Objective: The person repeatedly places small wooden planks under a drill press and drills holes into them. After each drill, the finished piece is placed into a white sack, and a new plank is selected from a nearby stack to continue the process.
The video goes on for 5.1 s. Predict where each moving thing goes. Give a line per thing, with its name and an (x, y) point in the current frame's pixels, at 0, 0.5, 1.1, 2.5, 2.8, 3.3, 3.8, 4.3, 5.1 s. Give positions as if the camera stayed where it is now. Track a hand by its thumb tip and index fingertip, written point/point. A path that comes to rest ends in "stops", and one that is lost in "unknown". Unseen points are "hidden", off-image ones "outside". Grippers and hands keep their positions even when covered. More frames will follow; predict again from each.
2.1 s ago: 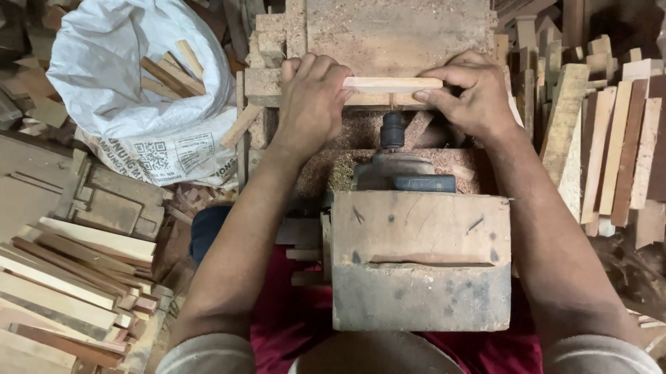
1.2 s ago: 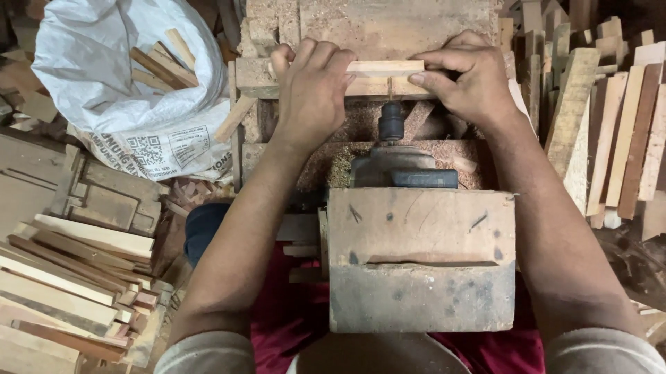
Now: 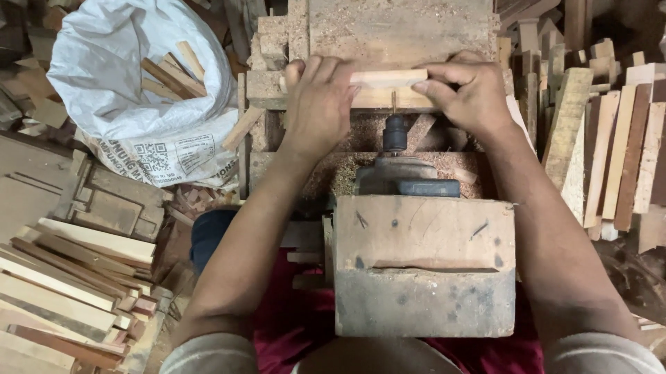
pale wooden plank: (362, 78) (273, 48) (139, 107) hidden hidden hidden hidden hidden hidden
light plank with reddish-brown edge: (649, 157) (649, 157) (649, 157) (649, 157) (649, 157) (649, 157) (649, 157) outside outside
left hand: (358, 85)/(357, 64) (244, 89)/(250, 84) (174, 131)/(174, 125) (321, 93)/(320, 87) (321, 97)/(323, 91) stops
right hand: (416, 84)/(418, 68) (426, 72)/(431, 54) (432, 92)/(432, 69) (612, 129)/(616, 121) outside outside (618, 151)/(618, 157) (648, 150)/(647, 151) outside

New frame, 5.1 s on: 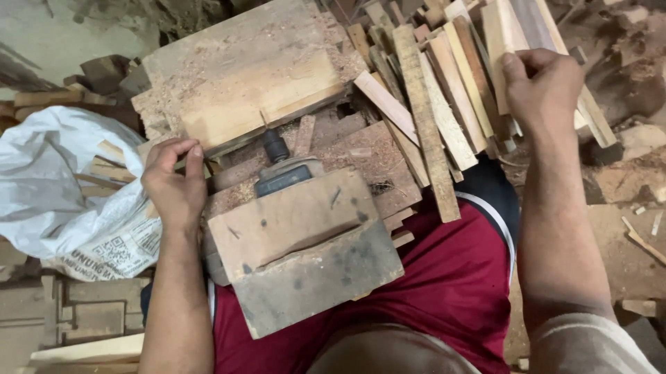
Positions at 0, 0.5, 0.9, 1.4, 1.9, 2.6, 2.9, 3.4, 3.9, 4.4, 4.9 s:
light plank with reddish-brown edge: (499, 57) (315, 56) (201, 96) (238, 104) (248, 101) (250, 102) (250, 102) (249, 104) (247, 105) (235, 104) (241, 105)
left hand: (195, 146)/(196, 140) (196, 143)/(194, 138) (227, 122)/(223, 104) (233, 120)/(234, 99) (246, 116)/(242, 101) (250, 116)/(245, 102) (249, 117)/(246, 103) (249, 119)/(246, 106) (246, 120)/(247, 108) (241, 117)/(237, 102) (246, 121)/(242, 103)
right hand: (505, 55)/(505, 60) (351, 51)/(362, 66) (260, 95)/(251, 95) (273, 108)/(268, 83) (286, 101)/(287, 79) (286, 101)/(288, 81) (285, 101)/(289, 84) (283, 104)/(288, 85) (284, 97)/(285, 86) (280, 100)/(283, 82) (281, 102)/(285, 84)

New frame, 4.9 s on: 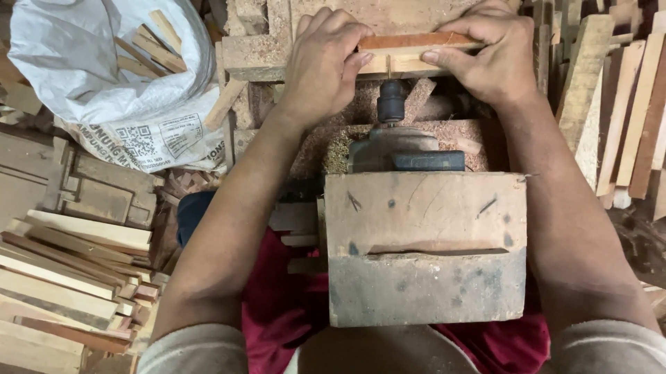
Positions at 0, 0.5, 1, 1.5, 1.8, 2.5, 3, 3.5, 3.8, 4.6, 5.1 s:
light plank with reddish-brown edge: (421, 42) (420, 46) (404, 38) (403, 43) (402, 50) (386, 39) (386, 43) (385, 45) (383, 46) (370, 34) (370, 38)
left hand: (364, 57)/(371, 34) (364, 61)/(370, 40) (353, 51)/(357, 34) (351, 56)/(357, 39) (351, 67)/(358, 48) (359, 50)/(357, 36) (353, 56)/(356, 45) (350, 56)/(356, 47) (351, 57)/(358, 45) (363, 46)/(364, 22) (359, 48)/(361, 28)
right hand: (421, 52)/(437, 31) (422, 59)/(434, 36) (422, 46)/(434, 32) (422, 54)/(432, 32) (421, 61)/(431, 39) (411, 49)/(416, 30) (412, 52)/(417, 35) (411, 58)/(416, 35) (414, 59)/(417, 35) (413, 48)/(415, 23) (411, 50)/(417, 26)

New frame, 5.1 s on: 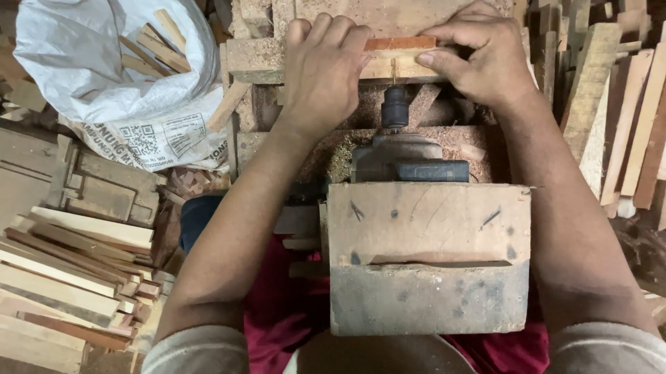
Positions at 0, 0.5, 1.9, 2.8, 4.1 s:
light plank with reddish-brown edge: (376, 44) (375, 48) (372, 41) (368, 55) (137, 40)
left hand: (365, 53)/(367, 33) (366, 57)/(367, 42) (371, 55)/(369, 29) (363, 62)/(364, 49) (132, 56)/(122, 59)
right hand: (416, 56)/(423, 33) (415, 60)/(423, 42) (410, 43)/(411, 31) (404, 57)/(408, 44) (431, 23)/(433, 11)

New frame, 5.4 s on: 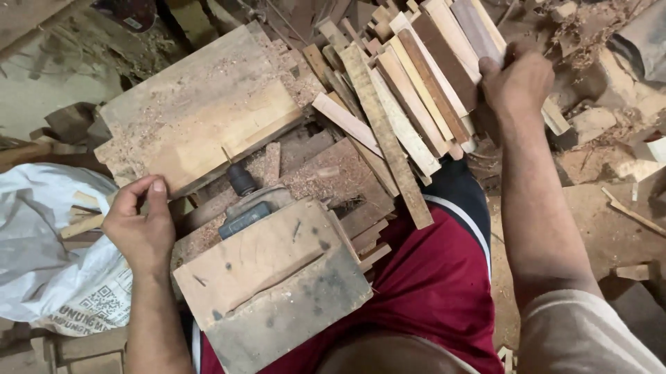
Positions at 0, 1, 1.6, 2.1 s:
grey-brown wooden plank: (480, 35) (217, 88) (223, 131) (238, 127)
left hand: (155, 183)/(156, 178) (165, 176)/(162, 172) (192, 161)/(184, 145) (203, 158)/(194, 144)
right hand: (482, 61)/(500, 61) (209, 96)/(202, 90) (245, 132)/(231, 116) (245, 136)/(243, 112)

